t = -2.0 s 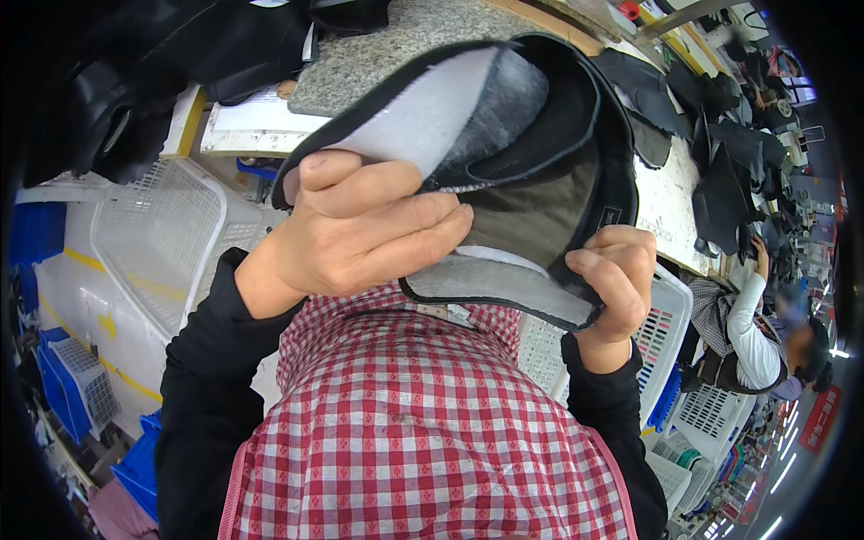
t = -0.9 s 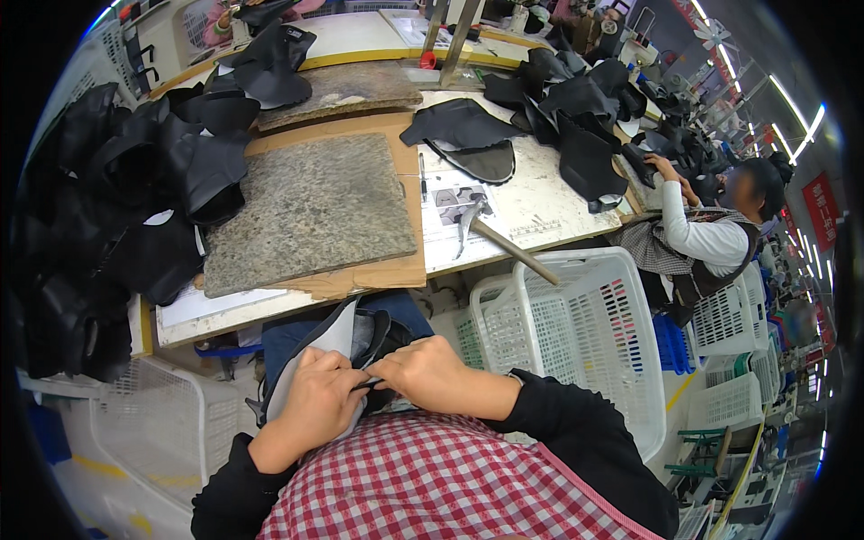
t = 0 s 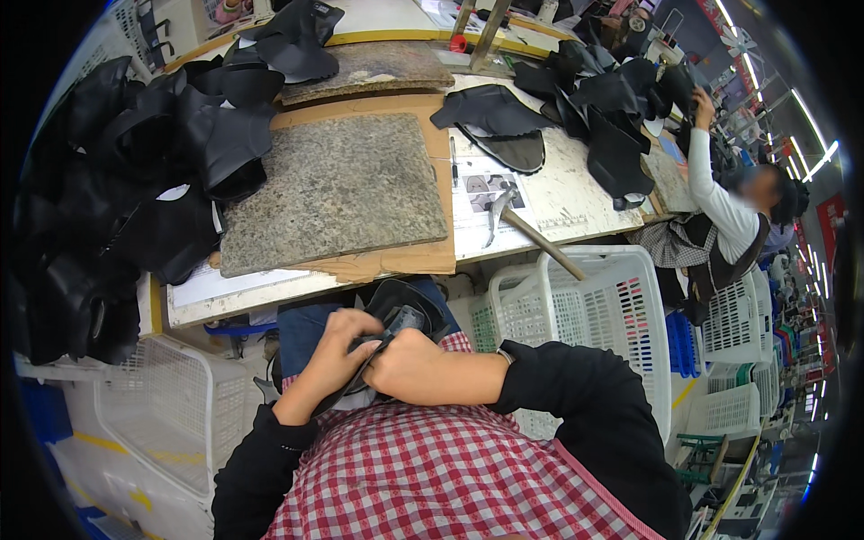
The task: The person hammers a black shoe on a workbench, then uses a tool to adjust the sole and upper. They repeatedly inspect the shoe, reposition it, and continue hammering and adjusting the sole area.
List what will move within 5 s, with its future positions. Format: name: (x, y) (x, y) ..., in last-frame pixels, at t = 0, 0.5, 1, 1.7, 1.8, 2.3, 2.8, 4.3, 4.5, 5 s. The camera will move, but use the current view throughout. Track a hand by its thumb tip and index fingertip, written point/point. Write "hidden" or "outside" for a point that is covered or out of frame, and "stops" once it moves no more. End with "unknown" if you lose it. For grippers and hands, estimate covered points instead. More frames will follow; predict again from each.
black leather shoe upper: (389, 331) (370, 339) (392, 351) (383, 357) (383, 364) (382, 356) (387, 358) (399, 358) stops
left hand: (376, 345)/(377, 317) (328, 288)/(326, 278) (387, 398)/(397, 384) (378, 322)/(378, 327) (382, 319)/(378, 321) (367, 339)/(374, 328) (366, 339)/(374, 328) (400, 351)/(403, 333) (403, 350)/(403, 336) (406, 355)/(405, 324)
right hand: (387, 377)/(387, 374) (387, 377)/(388, 373) (407, 335)/(395, 323) (403, 345)/(402, 338) (399, 348)/(402, 342) (400, 341)/(396, 323) (400, 333)/(400, 314) (414, 340)/(420, 316) (418, 323)/(428, 305) (428, 327)/(433, 302)

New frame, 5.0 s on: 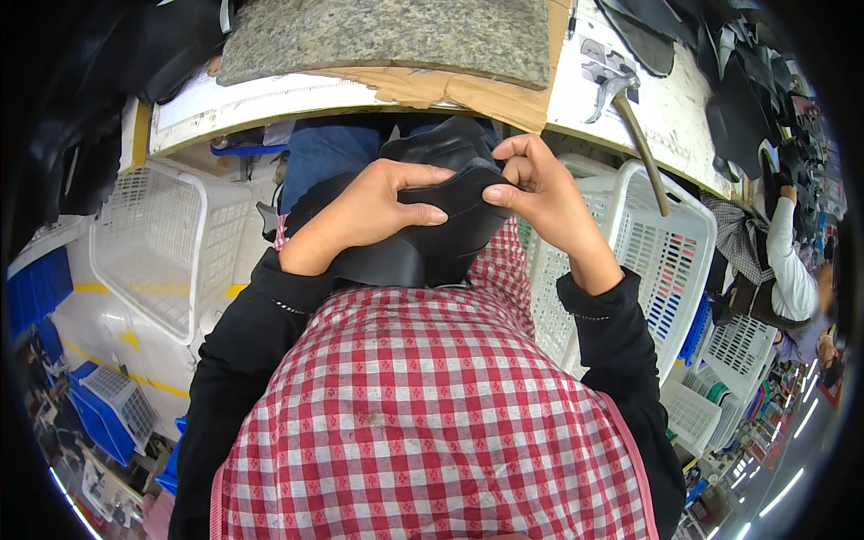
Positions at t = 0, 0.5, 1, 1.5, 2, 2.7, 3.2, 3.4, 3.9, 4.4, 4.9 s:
wooden-handled hammer: (626, 113) (626, 113) (626, 113) (626, 113) (625, 112) (622, 111) (581, 51) (543, 39) (509, 18) (505, 17) (537, 39)
black leather shoe upper: (439, 223) (440, 223) (442, 220) (420, 224) (430, 216) outside outside outside outside outside outside
left hand: (442, 219)/(451, 178) (440, 219)/(447, 198) (438, 210)/(430, 204) (479, 176)/(470, 174) (408, 217)/(406, 201) outside outside outside outside outside outside
right hand: (483, 192)/(498, 163) (476, 193)/(498, 189) (477, 197)/(486, 194) (461, 200)/(473, 180) (480, 220)/(495, 197) (633, 137)/(641, 103) (595, 97)/(608, 96) (548, 71)/(572, 75) (522, 51)/(544, 50) (525, 52)/(548, 50) (546, 78)/(561, 73)

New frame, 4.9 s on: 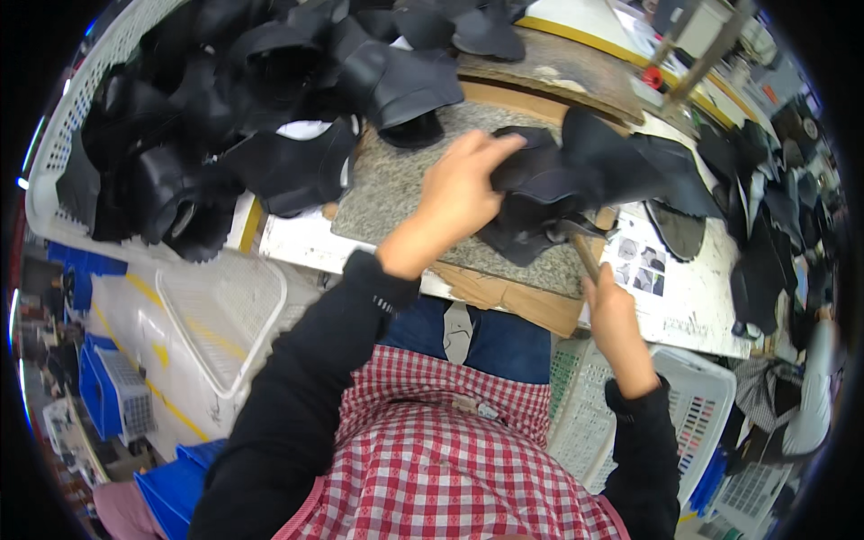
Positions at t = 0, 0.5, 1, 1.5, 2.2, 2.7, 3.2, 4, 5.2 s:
wooden-handled hammer: (582, 247) (613, 252) (560, 262) (571, 234) (548, 276) (538, 292) (564, 271) (497, 235) (536, 260)
black leather shoe upper: (560, 182) (537, 129) (501, 200) (513, 203) (510, 214) outside hidden hidden hidden
black leather shoe upper: (405, 88) (405, 88) (405, 88) (405, 88) (405, 88) (405, 88) (488, 139) (499, 184) (476, 212)
left hand: (493, 185)/(510, 147) (575, 91)/(563, 64) (504, 174)/(531, 142) (482, 249)/(494, 185) (474, 268)/(474, 184) (472, 100)/(491, 38) (430, 144)/(472, 117) (492, 149)/(478, 125) (469, 234)/(515, 172)
right hand: (584, 281)/(598, 276) (606, 310)/(628, 308) (563, 292)/(578, 294) (576, 267)/(593, 268) (550, 313)/(564, 310) (538, 326)/(551, 329) (566, 311)/(577, 304) (514, 258)/(538, 253) (541, 290)/(559, 291)

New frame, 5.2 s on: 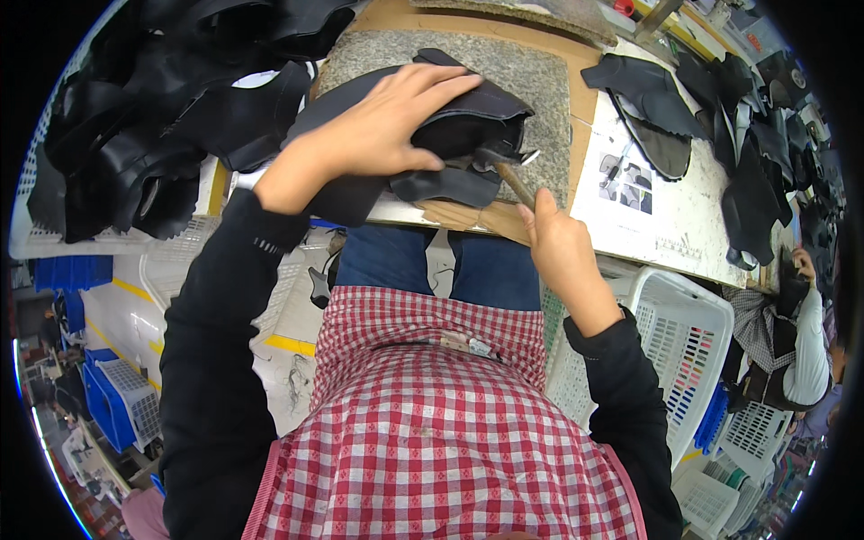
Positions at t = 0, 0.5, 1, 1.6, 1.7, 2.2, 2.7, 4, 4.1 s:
wooden-handled hammer: (512, 178) (513, 154) (504, 145) (504, 163) (498, 184) (492, 206) (532, 183) (520, 149) (520, 151)
black leather shoe upper: (439, 128) (460, 111) (438, 120) hidden hidden hidden hidden hidden hidden
black leather shoe upper: (299, 9) (299, 9) (299, 9) (299, 9) (299, 9) (299, 9) outside (461, 76) (464, 78)
left hand: (435, 154)/(477, 83) (415, 148)/(457, 88) (417, 156)/(403, 82) outside (287, 95)/(281, 71) (293, 71)/(298, 40) outside (408, 101)/(411, 61) (419, 135)/(387, 104)
right hand: (520, 209)/(540, 209) (519, 181)/(541, 181) (514, 183)/(534, 180) (510, 199)/(527, 200) (506, 217)/(523, 220) (495, 241)/(514, 251) (534, 222)/(547, 217) (523, 171)/(543, 167) (521, 174)/(540, 173)

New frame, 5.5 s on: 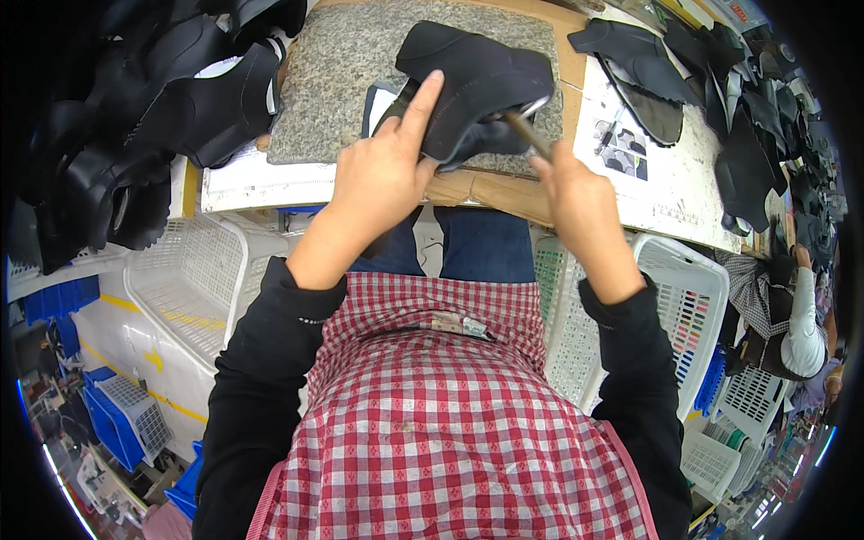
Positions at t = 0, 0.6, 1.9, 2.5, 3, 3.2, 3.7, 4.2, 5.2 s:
wooden-handled hammer: (527, 131) (506, 140) (529, 117) (534, 115) (498, 134) (487, 160) (552, 173) (548, 149) (499, 123)
black leather shoe upper: (267, 19) (267, 19) outside (488, 90) (504, 78) (502, 73) (432, 16) (409, 104) (415, 95)
left hand: (432, 166)/(435, 81) (429, 156)/(420, 78) (292, 8)/outside (494, 52)/(496, 35) (491, 43)/(494, 26) (476, 63)/(493, 30) outside (440, 112)/(467, 47) (397, 122)/(385, 62)
right hand: (533, 161)/(557, 164) (522, 176)/(546, 172) (530, 164)/(552, 164) (541, 162)/(569, 161) (514, 163)/(539, 160) (502, 187)/(525, 182) (559, 230)/(571, 212) (555, 195)/(572, 198) (509, 149)/(536, 152)

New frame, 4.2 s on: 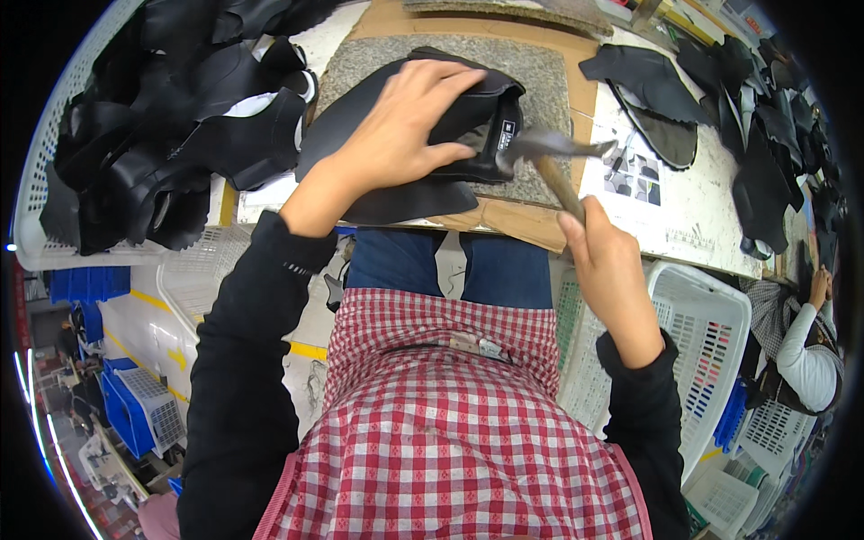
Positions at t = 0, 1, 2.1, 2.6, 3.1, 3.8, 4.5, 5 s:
wooden-handled hammer: (553, 175) (508, 152) (545, 186) (539, 180) (533, 173) (514, 161) (496, 140) (485, 169)
black leather shoe upper: (425, 135) (432, 126) (410, 33) hidden hidden hidden hidden hidden
black leather shoe upper: (227, 77) (227, 77) (227, 77) (225, 76) (262, 11) (480, 97) (468, 99) (455, 83)
left hand: (454, 143)/(474, 81) (416, 151)/(404, 96) (388, 59)/outside (215, 128)/(249, 87) outside (415, 83)/(455, 53) (418, 79)/(447, 58) (397, 86)/(374, 57)
right hand: (559, 220)/(578, 222) (518, 176)/(544, 179) (539, 215)/(552, 212) (542, 210)/(555, 221) (532, 212)/(547, 212) (531, 192)/(552, 192) (506, 173)/(532, 172) (493, 204)/(513, 193)

